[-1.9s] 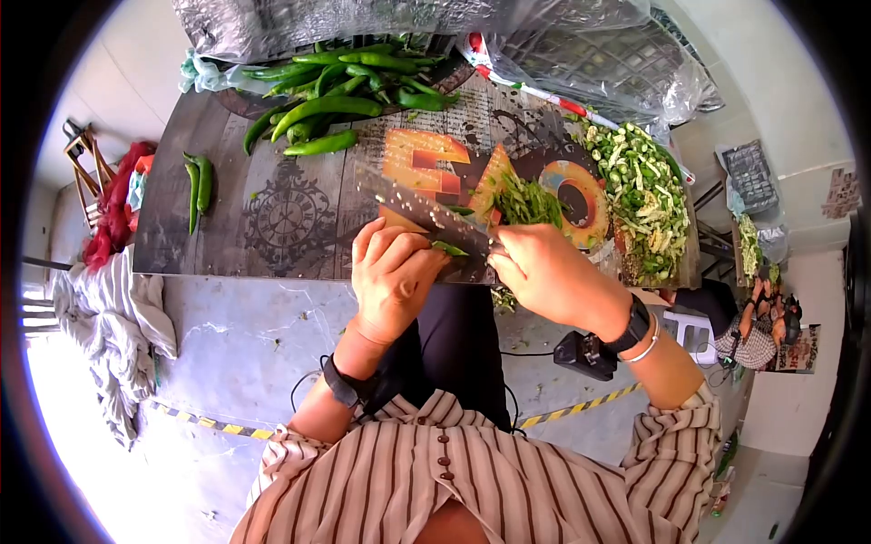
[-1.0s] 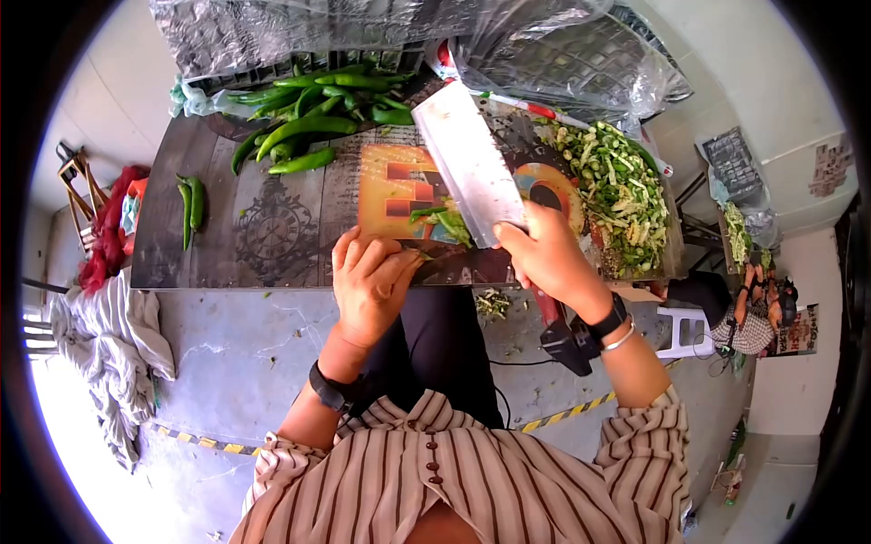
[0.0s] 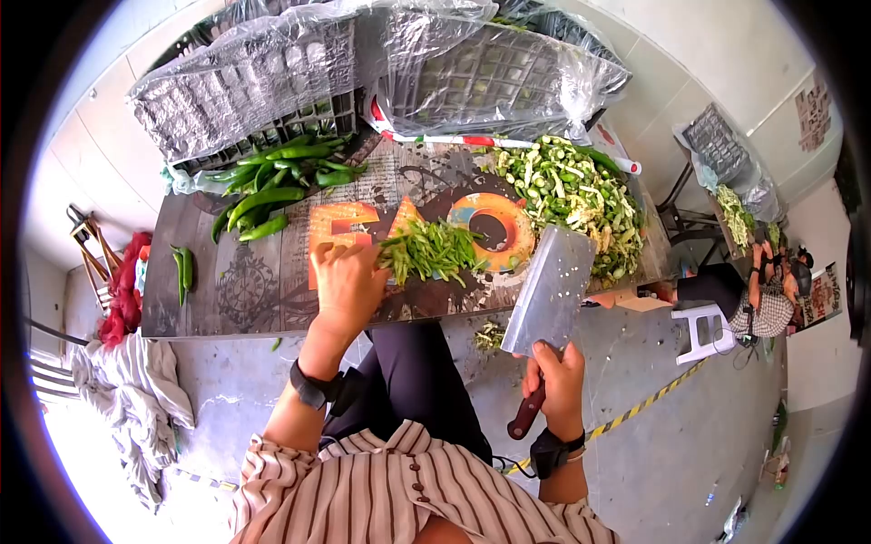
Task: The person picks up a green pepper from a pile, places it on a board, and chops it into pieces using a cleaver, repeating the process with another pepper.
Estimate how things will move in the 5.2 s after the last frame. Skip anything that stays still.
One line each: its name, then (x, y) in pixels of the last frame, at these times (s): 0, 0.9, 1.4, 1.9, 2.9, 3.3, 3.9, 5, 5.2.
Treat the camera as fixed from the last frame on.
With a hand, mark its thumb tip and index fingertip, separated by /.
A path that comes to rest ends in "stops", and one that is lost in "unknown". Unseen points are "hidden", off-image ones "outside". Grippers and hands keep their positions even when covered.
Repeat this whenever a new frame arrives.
cleaver with dark red handle: (548, 299) (530, 309) (533, 310) (539, 316) (537, 320) (535, 322) (564, 307) (517, 244) (511, 243)
small green pepper: hidden hidden hidden hidden hidden hidden (479, 252) (498, 277) (496, 279)
left hand: (384, 269)/(379, 255) (280, 238)/(274, 207) (300, 163)/(303, 142) (297, 163)/(304, 150) (323, 153)/(326, 147) (325, 159)/(328, 145) (466, 260)/(475, 244) (484, 297)/(480, 291) (486, 299)/(480, 294)
right hand: (538, 344)/(532, 345) (526, 347)/(525, 348) (527, 351)/(527, 353) (529, 355)/(526, 352) (525, 363)/(520, 364) (524, 365)/(521, 363) (550, 356)/(545, 367) (537, 290)/(547, 292) (533, 289)/(542, 293)

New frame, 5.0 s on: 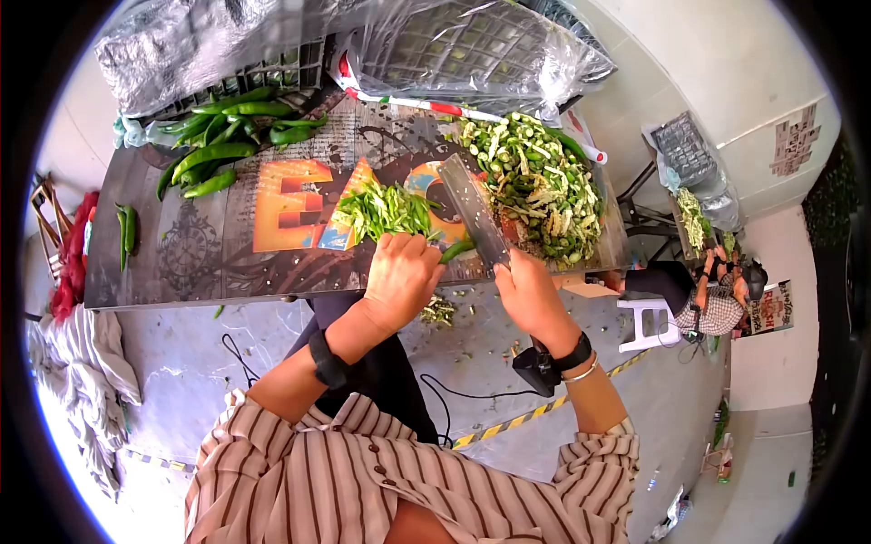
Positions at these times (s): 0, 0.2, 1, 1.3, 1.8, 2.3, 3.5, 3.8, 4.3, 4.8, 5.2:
cleaver with dark red handle: (478, 218) (470, 216) (521, 207) (516, 224) (476, 225) (485, 217) (541, 208) (516, 228) (430, 231) (336, 221) (331, 222)
small green pepper: (455, 250) (451, 252) (412, 240) (461, 278) (458, 271) (461, 265) (358, 250) (319, 249) (323, 263) (319, 265) (314, 263)
left hand: (438, 270)/(434, 264) (439, 272)/(434, 267) (414, 263)/(410, 246) (452, 276)/(462, 263) (449, 276)/(460, 261) (447, 276)/(452, 269) (353, 258)/(362, 238) (306, 252)/(317, 237) (307, 266)/(315, 257) (310, 270)/(311, 259) (308, 269)/(305, 261)
right hand: (495, 267)/(505, 270) (490, 266)/(499, 270) (520, 250)/(520, 257) (515, 270)/(516, 281) (490, 276)/(498, 281) (499, 269)/(508, 274) (540, 244)/(535, 248) (513, 269)/(513, 277) (441, 290)/(442, 295) (359, 284)/(361, 281) (358, 281)/(361, 276)

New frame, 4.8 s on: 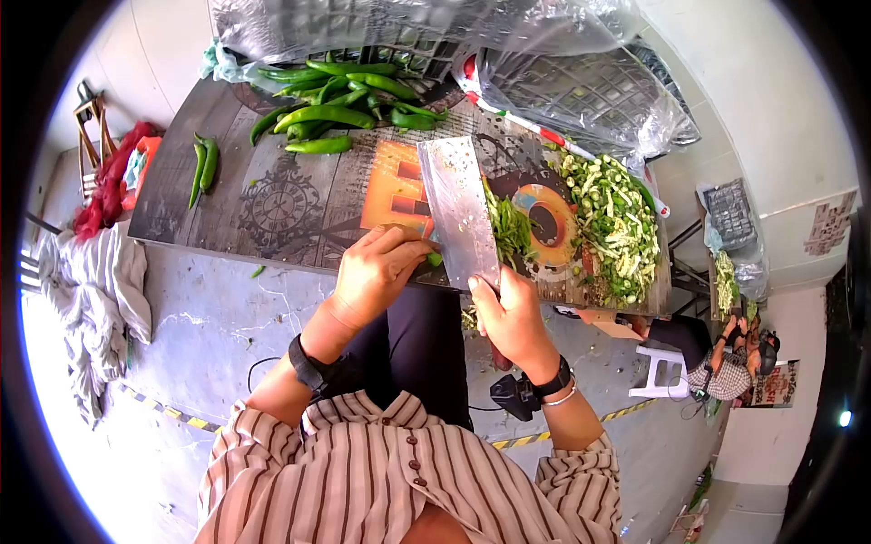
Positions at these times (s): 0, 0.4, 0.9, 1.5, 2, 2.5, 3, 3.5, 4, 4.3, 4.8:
cleaver with dark red handle: (461, 220) (453, 219) (435, 218) (424, 213) (404, 198) (389, 188) (355, 160) (468, 167) (553, 268) (554, 282) (553, 289)
small green pepper: (433, 257) (429, 254) (418, 246) (418, 245) (410, 240) (401, 231) (412, 238) (423, 245) (426, 252) (428, 249) (434, 241)
left hand: (421, 259)/(428, 249) (419, 258)/(422, 250) (410, 264)/(418, 257) (413, 263)/(421, 254) (410, 262)/(419, 255) (412, 265)/(419, 259) (414, 262)/(419, 255) (418, 260)/(422, 255) (403, 249)/(435, 223) (404, 245)/(425, 226) (417, 246)/(427, 227)
right hand: (471, 285)/(472, 282) (469, 281)/(471, 277) (464, 272)/(464, 265) (455, 268)/(461, 264) (441, 253)/(446, 248) (428, 238)/(434, 234) (391, 206)/(405, 206) (478, 232)/(481, 244) (531, 318)/(525, 324) (531, 330)/(524, 336) (531, 335)/(524, 345)

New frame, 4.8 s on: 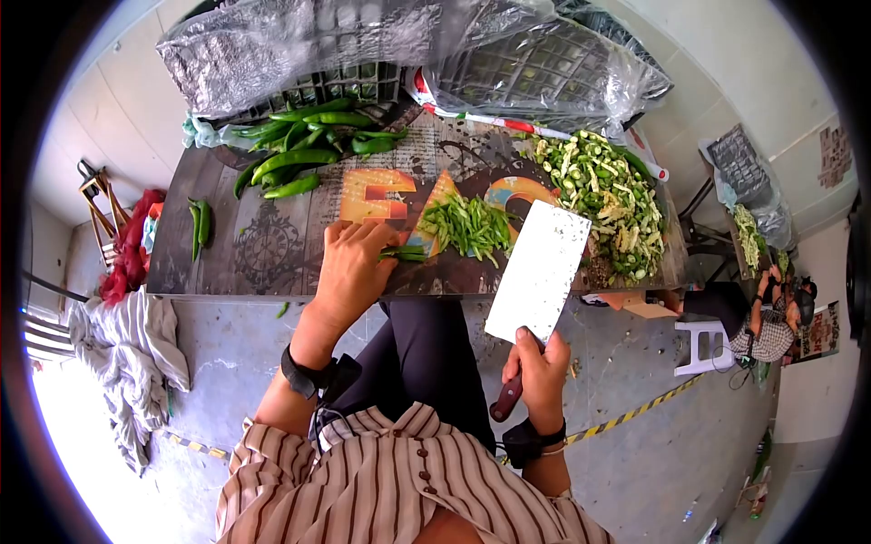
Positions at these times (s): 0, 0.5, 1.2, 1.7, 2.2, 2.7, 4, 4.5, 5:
cleaver with dark red handle: (536, 279) (533, 285) (529, 288) (518, 286) (486, 256) (424, 223) (385, 213) (409, 197) (398, 225)
left hand: (389, 261)/(394, 242) (392, 258)/(404, 239) (395, 254)/(407, 241) (400, 260)/(408, 250) (406, 261)/(406, 252) stops
right hand: (520, 330)/(516, 342) (517, 335)/(513, 338) (513, 338)/(509, 344) (505, 336)/(502, 340) (495, 313)/(493, 317) (460, 274)/(469, 275) (421, 251)/(438, 251) (444, 245)/(461, 251) (433, 267)/(447, 267)

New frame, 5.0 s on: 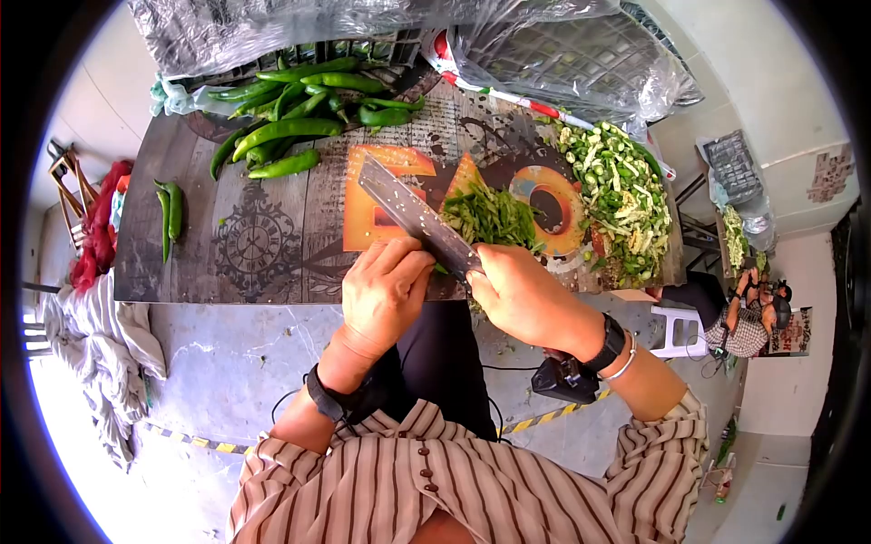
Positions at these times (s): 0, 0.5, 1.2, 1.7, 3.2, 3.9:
cleaver with dark red handle: (425, 222) (403, 201) (409, 201) (447, 196) (400, 217) (409, 216)
small green pepper: (438, 268) (436, 266) (429, 265) (428, 263) (421, 262) (419, 262)
left hand: (423, 267)/(428, 260) (422, 271)/(429, 262) (409, 261)/(410, 247) (411, 260)/(411, 252) (406, 266)/(403, 258) (402, 264)/(401, 262)
right hand: (467, 276)/(480, 274) (440, 254)/(457, 254) (446, 251)/(458, 252) (484, 255)/(494, 266) (449, 264)/(464, 262) (455, 262)/(470, 260)

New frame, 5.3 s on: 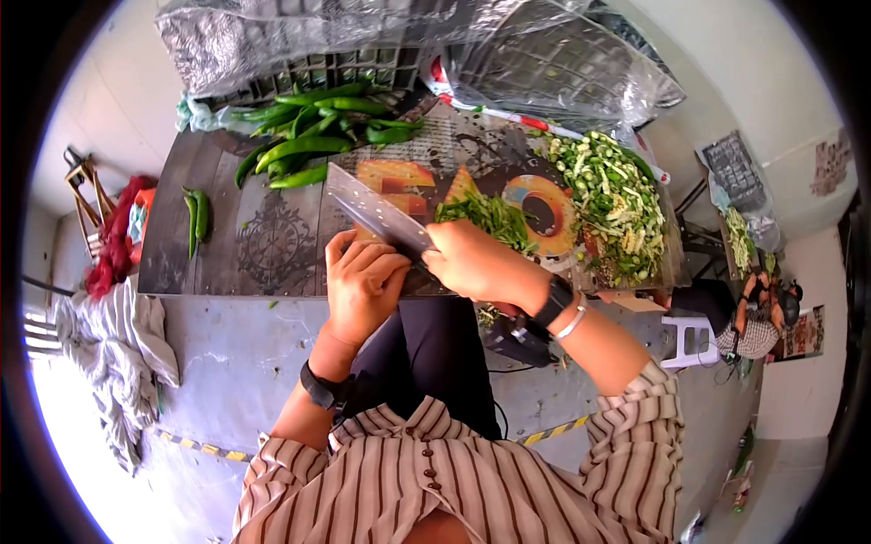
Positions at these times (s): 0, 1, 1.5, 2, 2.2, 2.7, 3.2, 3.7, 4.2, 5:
cleaver with dark red handle: (384, 218) (598, 262) (581, 271) (570, 275) (565, 272) (557, 280) (561, 288) stops
green pepper: hidden hidden hidden hidden hidden hidden hidden hidden (287, 100) (406, 210)
left hand: (402, 265)/(403, 262) (462, 223)/(458, 213) (332, 166)/(318, 167) (264, 123)/(274, 100) (264, 128)/(272, 111) (306, 129)/(297, 124) (296, 96)/(292, 91) (285, 139)/(294, 127) (282, 111)/(286, 101) (396, 228)/(390, 216)
right hand: (425, 255)/(440, 254) (583, 308)/(578, 308) (572, 313)/(570, 312) (563, 315)/(564, 316) (560, 314)/(560, 317) (549, 321)/(551, 322) (552, 327)/(555, 337) (548, 328)/(551, 334) (549, 330)/(552, 338) (551, 336)/(548, 345)

